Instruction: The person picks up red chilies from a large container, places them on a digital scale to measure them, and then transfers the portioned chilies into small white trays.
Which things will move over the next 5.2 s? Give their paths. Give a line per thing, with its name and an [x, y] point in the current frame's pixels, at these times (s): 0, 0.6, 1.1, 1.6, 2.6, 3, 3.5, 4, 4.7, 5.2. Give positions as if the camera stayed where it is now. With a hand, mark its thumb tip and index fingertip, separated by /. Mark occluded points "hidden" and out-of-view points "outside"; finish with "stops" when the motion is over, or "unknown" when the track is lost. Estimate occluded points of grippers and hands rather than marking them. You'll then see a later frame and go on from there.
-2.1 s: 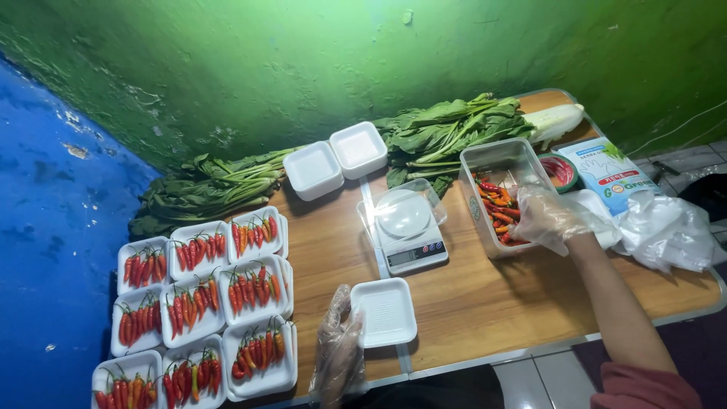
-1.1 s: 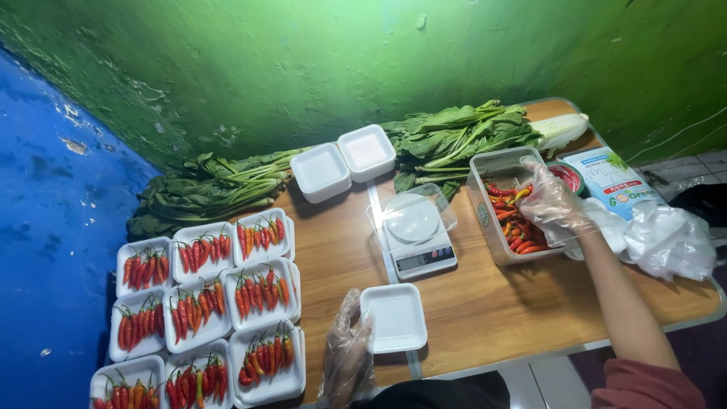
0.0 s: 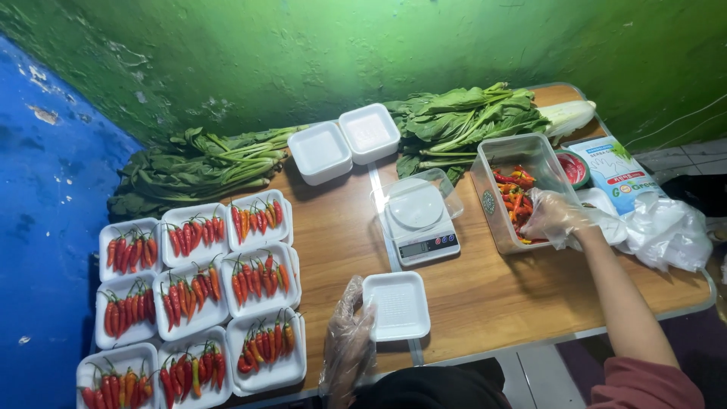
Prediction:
handful of red chilies: hidden [543, 196] [556, 178] [556, 178] [536, 168] [462, 164] [409, 212] stops
left hand: [375, 300]/[355, 277] [373, 305]/[355, 280] [372, 304]/[359, 280] [373, 308]/[363, 281] [372, 310]/[372, 293] [369, 310]/[351, 283] [371, 314]/[364, 288] [371, 309]/[350, 283] [375, 302]/[356, 280] [375, 303]/[369, 290]
right hand: [526, 231]/[534, 219] [540, 211]/[545, 216] [546, 191]/[541, 184] [539, 187]/[532, 184] [521, 181]/[513, 176] [455, 176]/[446, 168] [439, 166]/[419, 173] [528, 189]/[525, 171] [503, 189]/[493, 177] [430, 203]/[428, 197]

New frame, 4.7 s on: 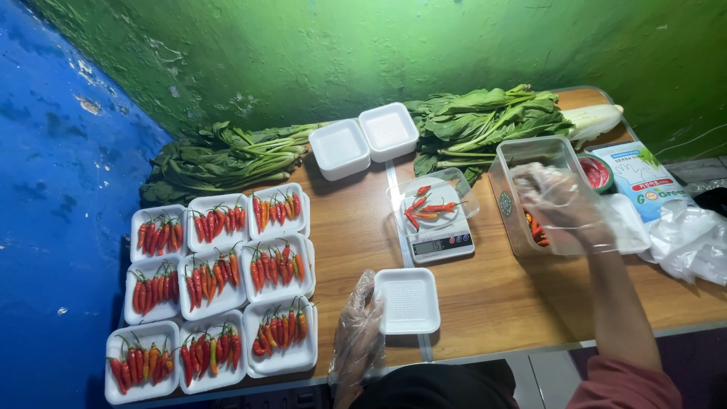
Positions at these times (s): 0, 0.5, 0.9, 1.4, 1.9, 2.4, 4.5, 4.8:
left hand: [388, 293]/[371, 271] [388, 293]/[383, 281] [394, 288]/[380, 267] [389, 287]/[387, 277] [392, 291]/[384, 277] [392, 292]/[393, 283] [379, 291]/[374, 274] [380, 294]/[370, 274]
right hand: [522, 189]/[512, 176] [447, 201]/[446, 195] [569, 164]/[565, 153] [553, 208]/[547, 207] [561, 216]/[558, 215] [540, 232]/[563, 233] [594, 230]/[593, 211] [582, 233]/[574, 227]

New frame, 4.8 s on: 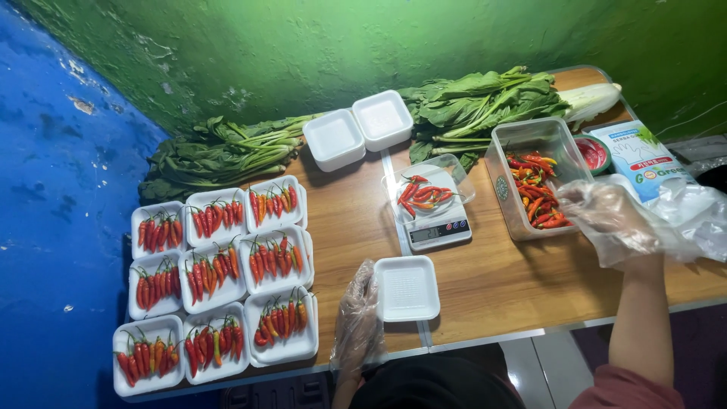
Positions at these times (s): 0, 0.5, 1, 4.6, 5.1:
right hand: [578, 211]/[571, 207] [546, 219]/[554, 210] [558, 196]/[555, 178] [550, 158]/[531, 172] [534, 206]/[524, 190]

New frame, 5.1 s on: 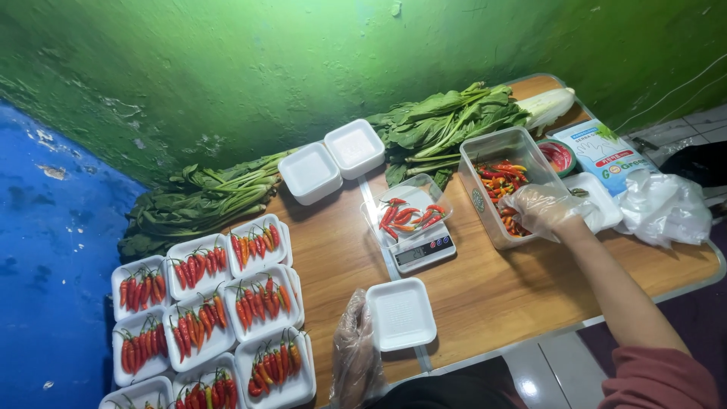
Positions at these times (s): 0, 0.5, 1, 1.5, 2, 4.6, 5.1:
small bunch of red-orange chilies: [510, 209] [482, 179] [415, 219] hidden hidden hidden hidden
right hand: [515, 220]/[503, 205] [485, 187]/[480, 172] [439, 184]/[426, 185] [446, 187]/[422, 192] [417, 200]/[419, 210] [428, 182]/[418, 197] [408, 205]/[407, 221]

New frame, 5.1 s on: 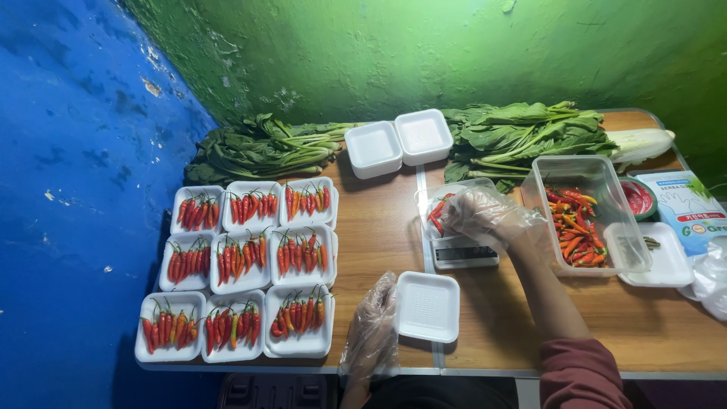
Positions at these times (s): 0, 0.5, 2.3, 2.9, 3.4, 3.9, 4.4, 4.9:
left hand: [397, 290]/[393, 275] [396, 289]/[403, 302] [400, 289]/[407, 303] [401, 290]/[407, 304] [400, 291]/[404, 307] [400, 291]/[405, 297] [397, 291]/[402, 306] [397, 291]/[403, 308]
right hand: [464, 205]/[460, 220] [440, 210]/[434, 211] [468, 194]/[464, 187] [537, 197]/[536, 204] [457, 212]/[449, 197] [481, 176]/[474, 177] [466, 187]/[465, 173] [533, 175]/[530, 180]

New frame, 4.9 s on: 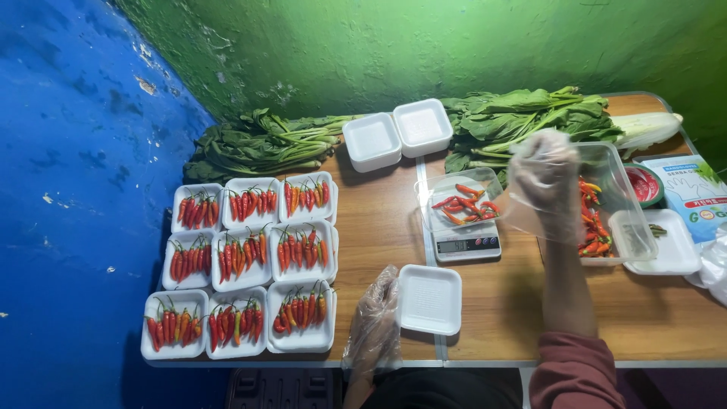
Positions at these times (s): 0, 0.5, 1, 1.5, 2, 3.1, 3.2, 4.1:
single red chili: hidden hidden hidden hidden hidden [497, 242] [489, 252] [458, 295]
left hand: [396, 282]/[402, 299] [399, 282]/[407, 295] [412, 293]/[411, 290] [398, 291]/[394, 274] [402, 307]/[398, 289] [401, 307]/[389, 281] [398, 303]/[389, 280] [394, 306]/[393, 297]
right hand: [533, 160]/[531, 165] [613, 217]/[608, 216] [578, 211]/[578, 198] [467, 186]/[476, 196] [469, 183]/[477, 178] [496, 244]/[487, 217] [492, 252]/[477, 224] [462, 296]/[445, 268]

